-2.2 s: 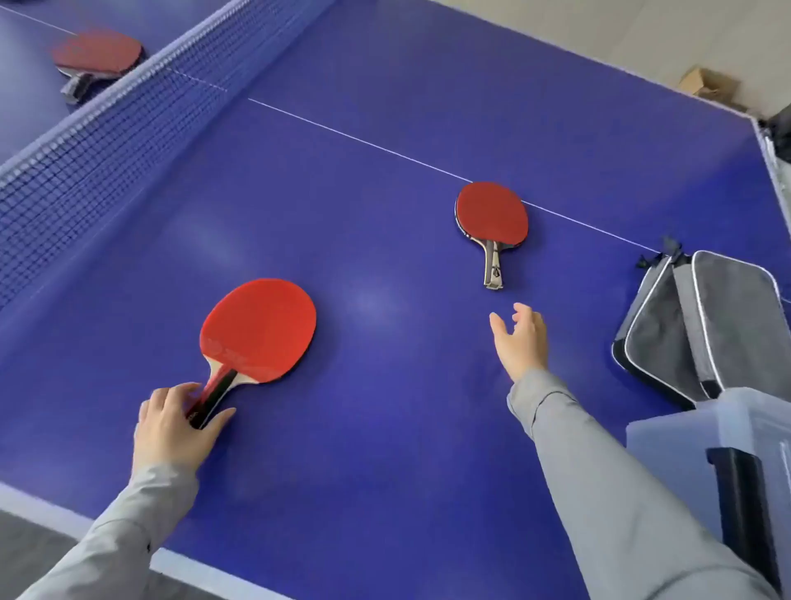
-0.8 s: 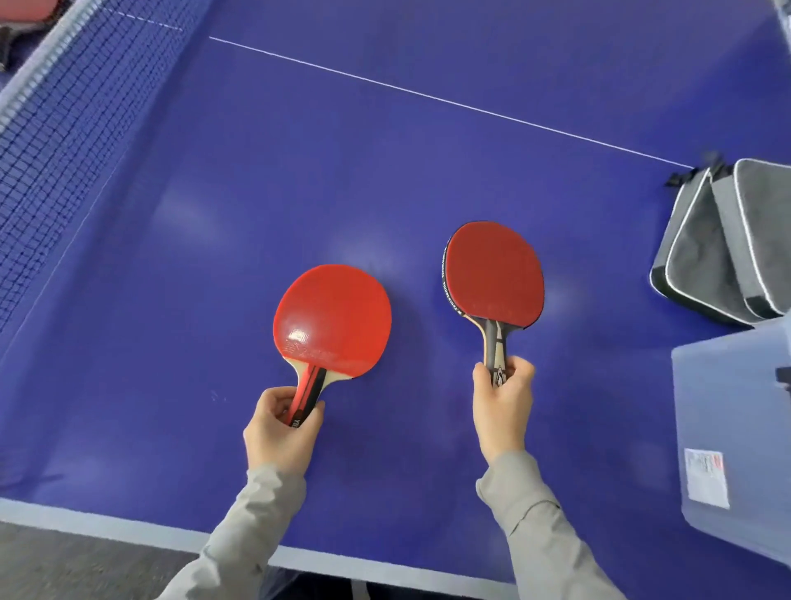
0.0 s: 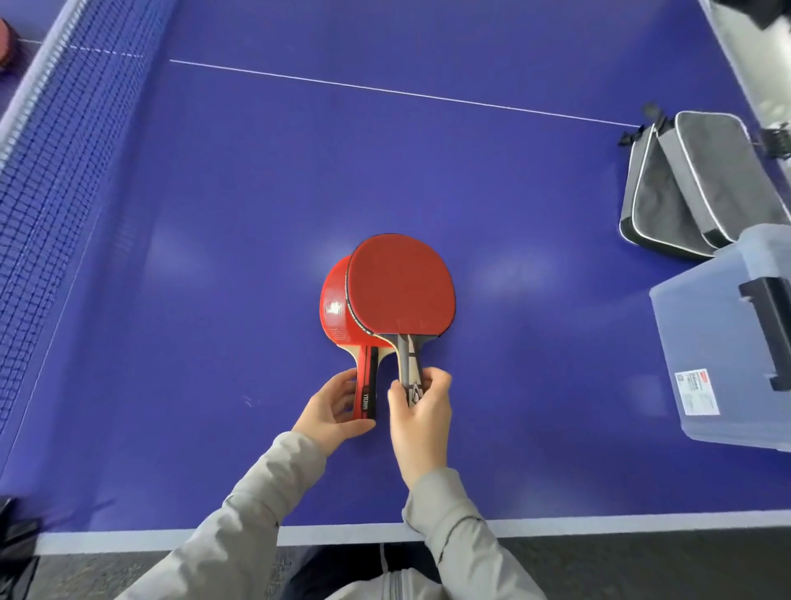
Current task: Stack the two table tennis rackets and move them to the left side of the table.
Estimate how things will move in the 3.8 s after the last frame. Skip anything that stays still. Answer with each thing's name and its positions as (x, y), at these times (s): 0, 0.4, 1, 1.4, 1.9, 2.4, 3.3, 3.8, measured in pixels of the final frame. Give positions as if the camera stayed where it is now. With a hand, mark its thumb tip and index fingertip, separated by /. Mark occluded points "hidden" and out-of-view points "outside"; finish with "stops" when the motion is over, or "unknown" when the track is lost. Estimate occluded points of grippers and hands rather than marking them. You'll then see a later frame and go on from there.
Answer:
bright red racket with red-and-black handle: (340, 315) (340, 340) (332, 336) (292, 344) (95, 383) (101, 390) stops
dark red racket with gray handle: (402, 294) (369, 303) (365, 303) (327, 311) (136, 337) (142, 342) stops
left hand: (372, 427)/(364, 376) (358, 411)/(371, 375) (374, 373)/(370, 371) (321, 384)/(325, 384) (132, 424)/(134, 419) (136, 429)/(132, 413) (140, 440)/(103, 425) (354, 412)/(334, 362)
right hand: (394, 381)/(412, 376) (356, 383)/(377, 381) (421, 411)/(441, 374) (425, 420)/(444, 378) (424, 420)/(444, 379) (424, 421)/(443, 379) (424, 423)/(444, 382) (462, 422)/(482, 379)

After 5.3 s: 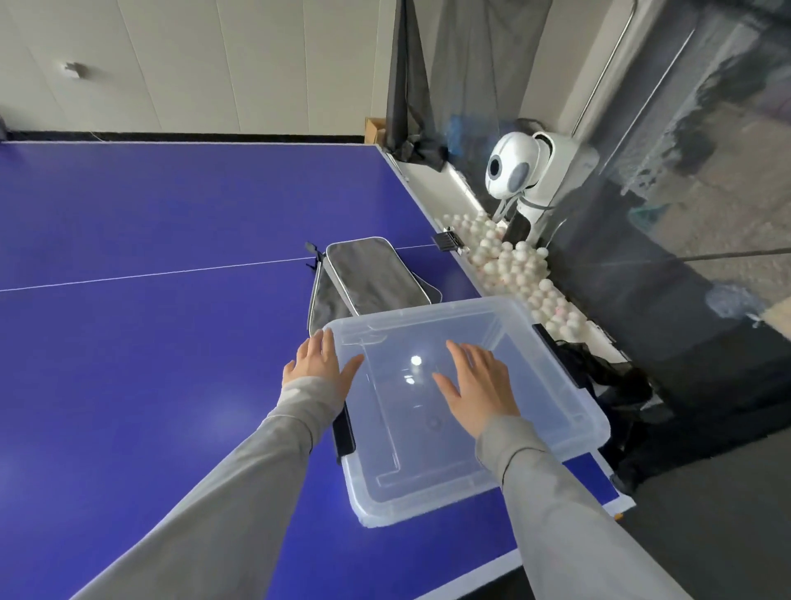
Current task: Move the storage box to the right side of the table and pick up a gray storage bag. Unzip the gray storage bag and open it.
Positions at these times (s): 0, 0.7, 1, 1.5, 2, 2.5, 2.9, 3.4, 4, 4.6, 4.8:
gray zippered racket bag with white piping: (374, 277) (374, 277) (378, 285) (373, 262) (273, 287) outside outside outside outside outside outside
left hand: (360, 352)/(326, 326) (360, 328)/(330, 320) (360, 329)/(329, 318) (360, 326)/(330, 317) (181, 344)/(191, 340) outside outside outside outside outside outside
right hand: (438, 370)/(450, 338) (411, 276)/(428, 277) (398, 285)/(419, 287) (399, 244)/(409, 242) (320, 274)/(334, 270) (22, 538)/(56, 485) outside outside outside outside outside

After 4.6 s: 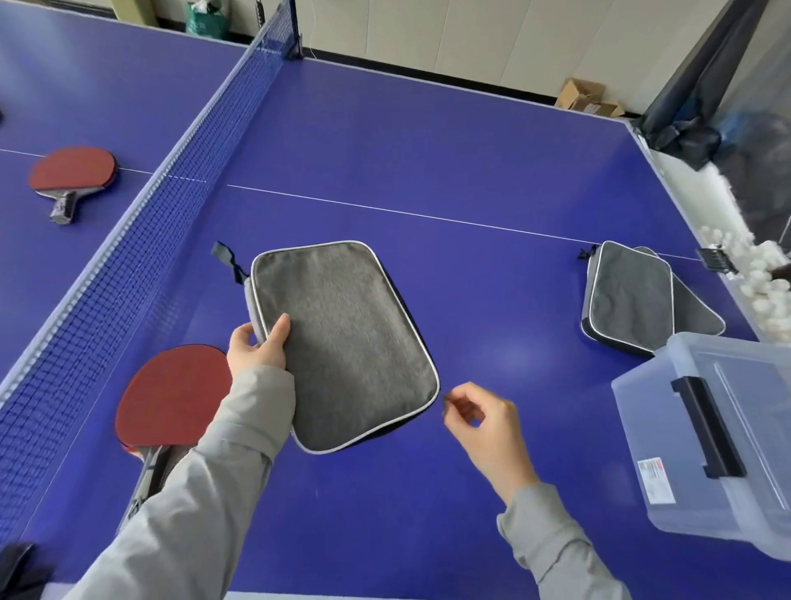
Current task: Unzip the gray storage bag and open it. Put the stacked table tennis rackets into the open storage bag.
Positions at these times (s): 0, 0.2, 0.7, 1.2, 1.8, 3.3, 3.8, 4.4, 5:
bright red racket with red-and-black handle: (134, 449) (134, 449) (134, 449) (134, 449) (134, 449) (134, 449) (134, 449) (142, 447) (204, 424)
dark red racket with gray handle: (171, 402) (171, 402) (171, 402) (171, 402) (171, 402) (171, 402) (171, 402) (180, 404) (236, 378)
gray zippered racket bag with white piping: (342, 344) (344, 335) (337, 329) (381, 378) (411, 361) (397, 434) stops
left hand: (282, 312)/(266, 322) (285, 315)/(268, 330) (283, 328)/(265, 347) (324, 344)/(322, 346) (443, 380)/(415, 348) (291, 436)/(282, 405) (187, 487)/(142, 461) (160, 498)/(139, 496) (231, 469)/(212, 476)
right hand: (447, 407)/(447, 410) (423, 428)/(421, 433) (361, 438)/(357, 444) (483, 376)/(460, 370) (427, 408)/(420, 379) (510, 469)/(513, 467) (486, 471)/(504, 450) (443, 474)/(459, 437) (450, 472)/(468, 435)

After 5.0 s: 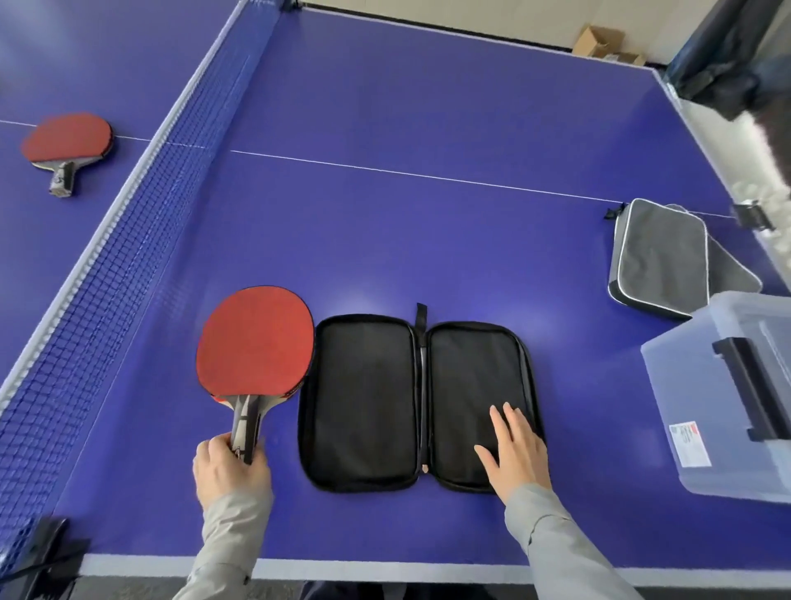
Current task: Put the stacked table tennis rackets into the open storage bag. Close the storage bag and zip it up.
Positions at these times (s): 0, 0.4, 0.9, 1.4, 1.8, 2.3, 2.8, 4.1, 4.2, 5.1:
bright red racket with red-and-black handle: (225, 398) (402, 378) (451, 403) (447, 396) (455, 400) (462, 411) (463, 416) hidden hidden hidden
dark red racket with gray handle: (255, 351) (434, 344) (476, 367) (480, 370) (479, 370) (478, 371) (479, 373) hidden hidden hidden
gray zippered racket bag with white piping: (420, 403) (420, 403) (420, 403) (420, 403) (420, 403) (420, 403) (420, 403) (505, 389) (502, 391) (495, 405)
left hand: (256, 442)/(238, 449) (435, 431)/(417, 428) (490, 448)/(472, 447) (502, 447)/(471, 442) (455, 376)/(425, 367) (458, 399)/(436, 367) (461, 403)/(436, 367) (552, 496)/(556, 442) (566, 495)/(559, 443) (477, 387)/(447, 386)
right hand: (477, 440)/(494, 403) (521, 440)/(533, 403) (524, 446)/(533, 405) (526, 442)/(534, 403) (521, 372)/(528, 358) (518, 377)/(523, 353) (518, 379)/(526, 357) (547, 378)/(544, 370) (535, 389)/(545, 377) (544, 403)/(542, 375)

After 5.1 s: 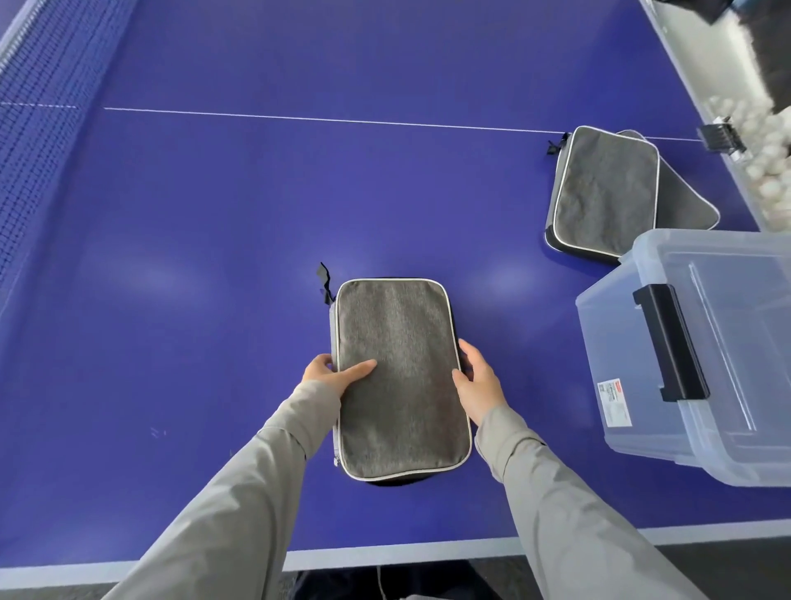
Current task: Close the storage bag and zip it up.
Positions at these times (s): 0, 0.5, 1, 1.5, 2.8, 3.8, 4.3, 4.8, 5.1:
gray zippered racket bag with white piping: (399, 377) (407, 378) (382, 318) (361, 309) (385, 359) (378, 400) (340, 406) (163, 406) (57, 414)
left hand: (374, 361)/(348, 360) (385, 360)/(350, 341) (359, 318)/(317, 335) (343, 309)/(300, 331) (348, 356)/(316, 309) (369, 388)/(363, 308) (350, 388)/(337, 310) (140, 398)/(109, 347) (30, 400)/(21, 360)
right hand: (456, 370)/(457, 339) (471, 367)/(482, 338) (411, 435)/(432, 433) (418, 410)/(420, 422) (482, 338)/(479, 332) (472, 282)/(470, 282) (407, 269)/(404, 270) (348, 364)/(356, 324) (340, 416)/(361, 359)

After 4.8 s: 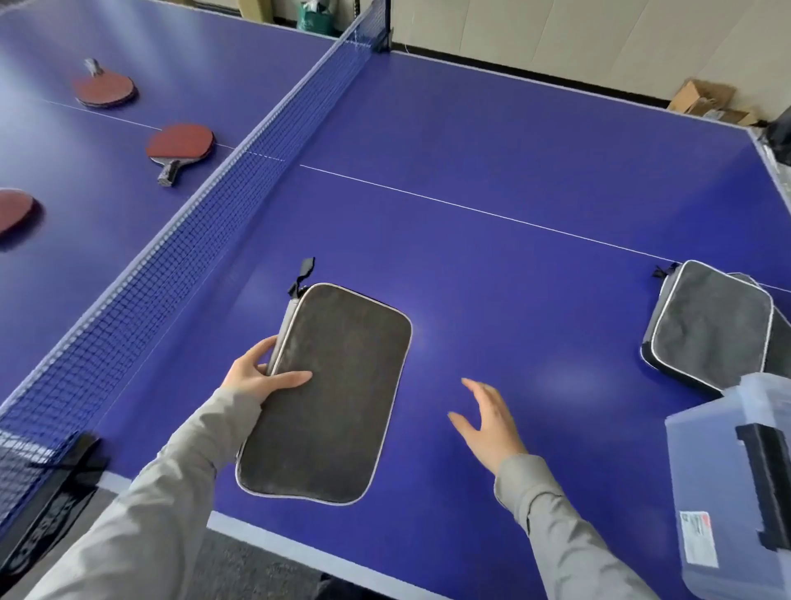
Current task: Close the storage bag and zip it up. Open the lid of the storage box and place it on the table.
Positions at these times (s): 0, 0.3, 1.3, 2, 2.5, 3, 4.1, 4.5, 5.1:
gray zippered racket bag with white piping: (328, 393) (246, 376) (230, 381) (262, 377) (262, 377) hidden hidden hidden hidden
clear plastic storage box lid with black latches: (771, 464) (771, 464) (771, 464) (771, 464) (771, 464) (771, 464) outside outside outside
left hand: (309, 383)/(292, 338) (233, 361)/(225, 330) (223, 368)/(196, 341) (440, 398)/(425, 343) (714, 454)/(682, 374) outside outside/(749, 439) outside/(753, 442) outside/(718, 439)
right hand: (451, 410)/(463, 378) (425, 455)/(453, 410) (412, 467)/(442, 420) (494, 445)/(535, 406) (755, 496)/outside outside outside outside outside

